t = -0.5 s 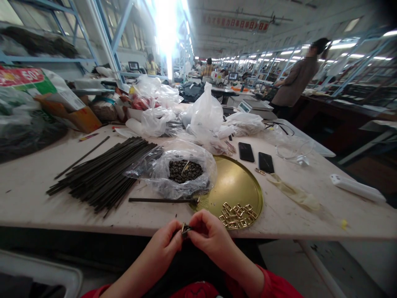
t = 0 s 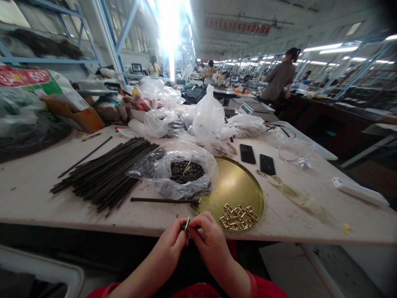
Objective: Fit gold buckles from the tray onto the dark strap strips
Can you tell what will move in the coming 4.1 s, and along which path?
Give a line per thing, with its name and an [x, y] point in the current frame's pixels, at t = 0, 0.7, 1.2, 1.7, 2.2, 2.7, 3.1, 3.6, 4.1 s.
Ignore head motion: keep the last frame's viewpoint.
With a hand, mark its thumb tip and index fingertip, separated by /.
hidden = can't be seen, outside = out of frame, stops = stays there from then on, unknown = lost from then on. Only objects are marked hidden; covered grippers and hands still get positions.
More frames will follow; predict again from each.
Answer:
dark strap strip: [185, 229] [187, 232] [179, 209] [174, 195] [176, 198] [171, 191] [178, 189] [186, 198] [183, 215]
gold buckle: [187, 223] [187, 226] [179, 208] hidden hidden hidden hidden [183, 198] [187, 206]
left hand: [187, 229]/[192, 229] [185, 231]/[186, 207] [178, 205]/[178, 213] [174, 191]/[172, 200] [175, 194]/[174, 202] [171, 187]/[170, 195] [180, 188]/[180, 195] [182, 204]/[185, 193] [185, 216]/[185, 192]
right hand: [192, 228]/[189, 232] [190, 224]/[189, 217] [180, 194]/[180, 193] [182, 172]/[183, 170] [184, 169]/[186, 165] [186, 165]/[184, 164] [184, 188]/[182, 188] [186, 202]/[186, 199] [186, 209]/[179, 202]

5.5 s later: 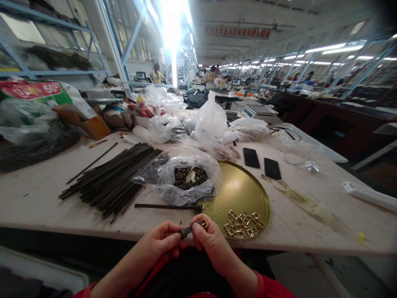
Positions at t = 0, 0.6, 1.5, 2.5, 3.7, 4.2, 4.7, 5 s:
dark strap strip: [185, 233] [188, 241] [163, 205] stops
gold buckle: [202, 223] [198, 235] hidden hidden hidden hidden hidden hidden
dark strap strip: hidden hidden hidden [176, 209] [180, 216] [187, 222] [191, 224] [198, 218]
dark strap strip with gold buckle: [168, 207] [168, 207] [161, 213] stops
left hand: [184, 234]/[182, 235] [191, 245]/[185, 244] [145, 175]/[148, 177] [174, 217]/[176, 220] [183, 214]/[190, 216] [189, 225]/[193, 232] [191, 226]/[194, 230] [188, 224]/[192, 212]
right hand: [192, 224]/[193, 226] [191, 236]/[188, 237] [191, 205]/[191, 198] [193, 183]/[194, 190] [205, 190]/[203, 190] [206, 200]/[205, 200] [194, 214]/[197, 222] [191, 219]/[192, 228]

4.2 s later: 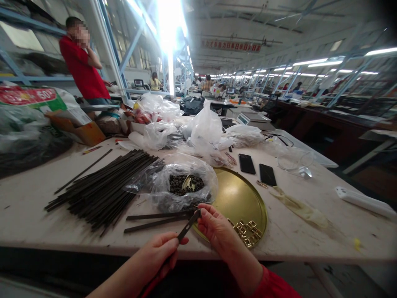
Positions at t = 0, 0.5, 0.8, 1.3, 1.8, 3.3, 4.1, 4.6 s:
dark strap strip: [182, 234] [186, 236] [194, 230] [190, 227] [186, 226] [172, 225] [173, 229] [174, 233]
gold buckle: hidden hidden hidden hidden [203, 226] [185, 232] [192, 228] [185, 228]
left hand: [183, 238]/[188, 246] [186, 239]/[190, 243] [183, 237]/[188, 223] [184, 232]/[186, 244] [195, 227]/[193, 236] [182, 230]/[174, 239] [173, 236]/[169, 252] [184, 231]/[177, 243]
right hand: [201, 211]/[201, 210] [190, 225]/[192, 234] [186, 232]/[188, 241] [232, 222]/[231, 221] [204, 227]/[204, 231] [181, 243]/[181, 221] [195, 225]/[192, 217] [185, 228]/[190, 224]

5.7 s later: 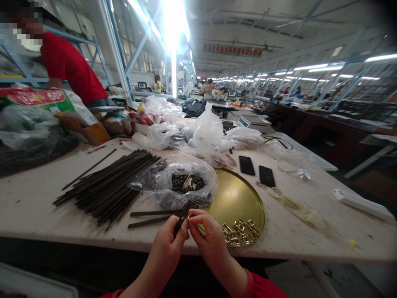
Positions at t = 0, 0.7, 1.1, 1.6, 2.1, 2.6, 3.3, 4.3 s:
dark strap strip: [179, 225] [180, 225] [179, 225] [180, 224] [182, 210] [177, 226] [181, 214] [187, 223]
gold buckle: [189, 218] [189, 216] [187, 217] [187, 218] [195, 213] [186, 219] [193, 215] [183, 229]
left hand: [187, 223]/[185, 235] [187, 223]/[186, 233] [187, 222]/[185, 234] [186, 223]/[185, 233] [182, 218]/[182, 227] [187, 224]/[180, 233] [182, 222]/[180, 235] [186, 229]/[183, 236]
right hand: [191, 224]/[188, 227] [189, 219]/[191, 224] [188, 221]/[193, 227] [188, 221]/[194, 224] [195, 214]/[199, 215] [188, 222]/[193, 222] [195, 214]/[198, 218] [185, 224]/[185, 227]

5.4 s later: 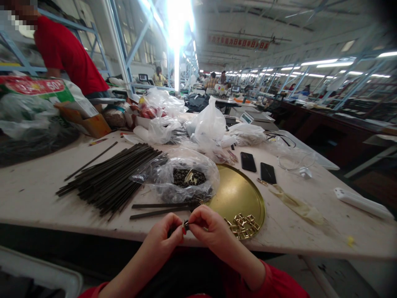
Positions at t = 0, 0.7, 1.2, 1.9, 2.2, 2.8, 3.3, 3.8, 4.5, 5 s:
dark strap strip: [184, 226] [186, 228] [186, 225] [178, 200] [176, 197] [187, 201] [179, 206] [171, 214] [183, 189] [178, 201]
gold buckle: [186, 224] [186, 224] [186, 220] hidden hidden hidden hidden hidden hidden [183, 194]
left hand: [185, 227]/[182, 233] [184, 225]/[187, 226] [184, 229]/[187, 216] [179, 198]/[176, 206] [178, 196]/[176, 203] [187, 201]/[187, 207] [178, 206]/[179, 213] [169, 218]/[170, 226] [182, 189]/[185, 180] [179, 196]/[177, 184]
right hand: [191, 227]/[189, 228] [192, 225]/[186, 223] [188, 221]/[188, 213] [194, 175]/[192, 175] [191, 175]/[188, 174] [191, 200]/[197, 201] [187, 202]/[192, 201] [171, 215]/[180, 212] [189, 187]/[184, 189] [180, 193]/[173, 191]

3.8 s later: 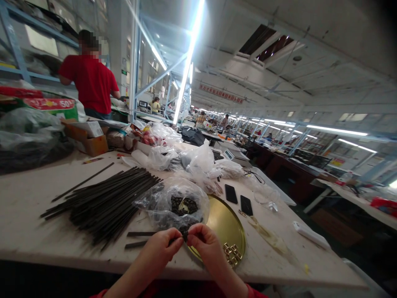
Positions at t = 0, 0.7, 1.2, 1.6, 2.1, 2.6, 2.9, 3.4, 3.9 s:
dark strap strip: [185, 236] [188, 216] [184, 227] [187, 229] [191, 242] [189, 251] [190, 245] [189, 245] [187, 249]
gold buckle: hidden hidden [188, 221] [194, 222] [202, 235] [197, 250] [195, 241] [195, 242] [190, 246]
left hand: [184, 239]/[183, 247] [188, 216]/[188, 208] [184, 222]/[179, 212] [190, 230]/[190, 219] [191, 245]/[190, 233] [189, 251]/[187, 237] [189, 246]/[189, 231] [189, 247]/[186, 259] [187, 252]/[185, 261]
right hand: [187, 236]/[190, 235] [195, 214]/[189, 216] [188, 219]/[181, 217] [196, 221]/[193, 221] [195, 237]/[195, 239] [191, 249]/[185, 244] [194, 242]/[188, 235] [200, 231]/[193, 239] [191, 250]/[190, 247]

